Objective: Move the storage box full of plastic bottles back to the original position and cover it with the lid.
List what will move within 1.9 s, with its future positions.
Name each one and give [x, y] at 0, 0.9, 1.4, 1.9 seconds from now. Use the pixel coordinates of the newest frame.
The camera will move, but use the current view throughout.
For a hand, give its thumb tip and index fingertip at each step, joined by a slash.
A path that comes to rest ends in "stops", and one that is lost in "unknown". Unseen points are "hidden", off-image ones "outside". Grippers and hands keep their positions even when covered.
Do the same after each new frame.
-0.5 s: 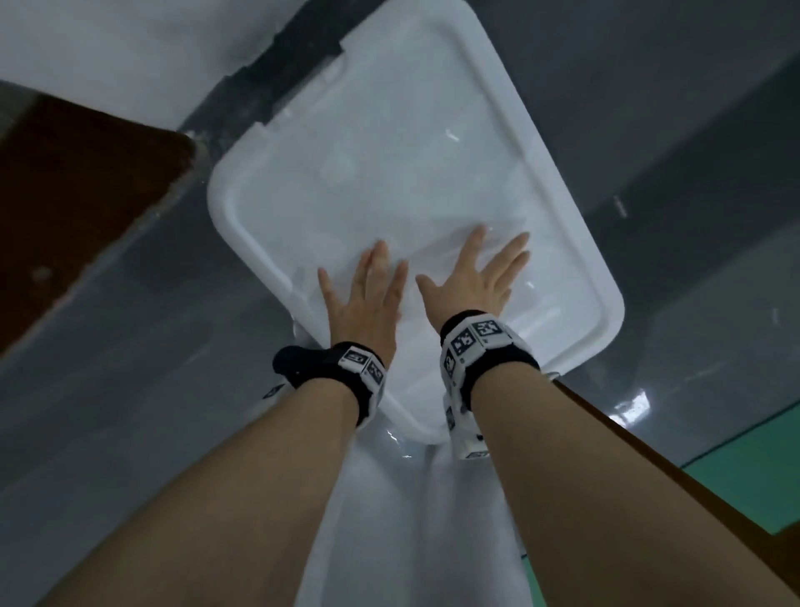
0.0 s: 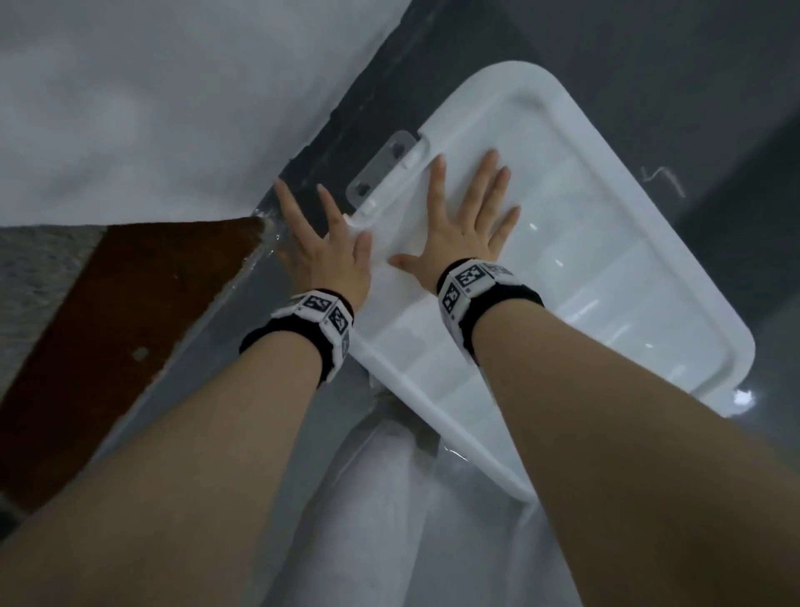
white plastic storage box lid: [525, 278] [515, 262] [520, 260] [517, 255]
translucent storage box latch: [381, 169] [385, 157] [390, 153] [396, 155]
left hand: [370, 233]/[326, 187] [405, 200]/[352, 163] [413, 200]/[364, 165] [416, 201]/[388, 179]
right hand: [388, 257]/[442, 158] [381, 247]/[435, 157] [386, 244]/[441, 154] [383, 238]/[442, 154]

